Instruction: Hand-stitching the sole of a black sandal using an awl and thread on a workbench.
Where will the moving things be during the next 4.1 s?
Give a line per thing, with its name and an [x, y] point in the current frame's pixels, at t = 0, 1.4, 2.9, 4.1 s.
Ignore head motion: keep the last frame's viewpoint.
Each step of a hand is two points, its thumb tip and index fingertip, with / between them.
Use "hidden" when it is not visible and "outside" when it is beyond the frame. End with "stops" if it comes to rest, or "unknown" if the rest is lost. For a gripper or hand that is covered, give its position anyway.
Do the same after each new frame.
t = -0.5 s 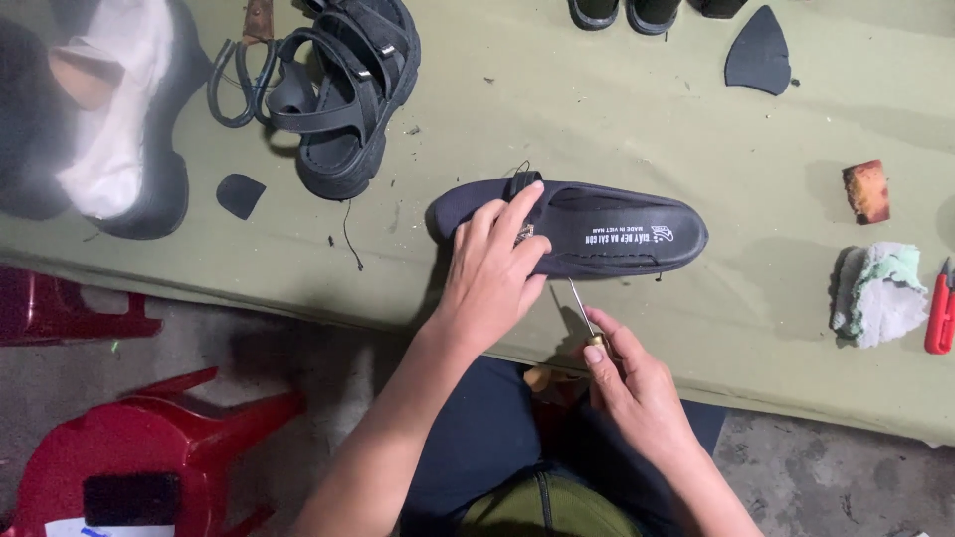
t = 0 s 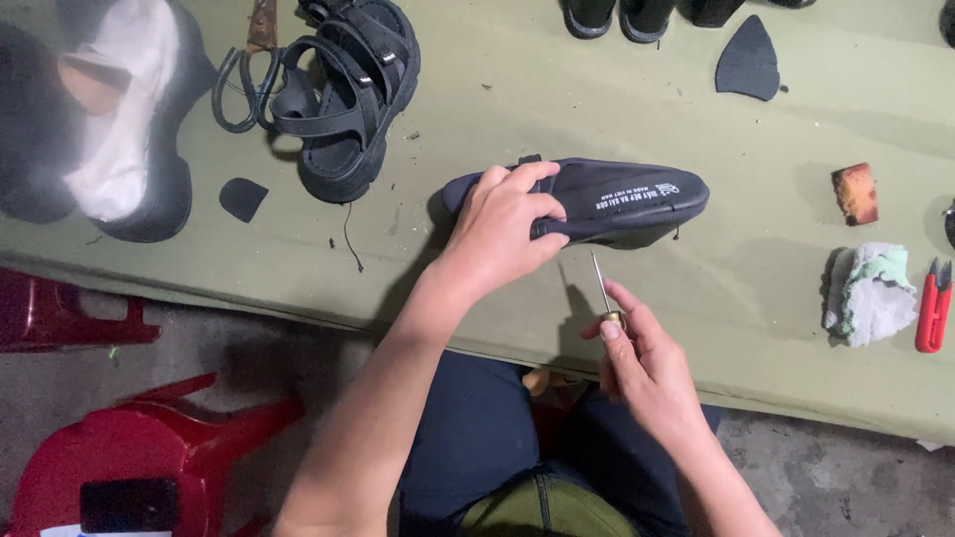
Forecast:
stitching awl with brass collar: [610, 313] [608, 275] [588, 287] [602, 254]
left hand: [559, 236]/[559, 225] [559, 210]/[567, 219] [543, 200]/[545, 204] [536, 232]/[557, 215]
right hand: [608, 326]/[603, 285] [611, 284]/[601, 247] [582, 300]/[585, 265] [612, 302]/[605, 265]

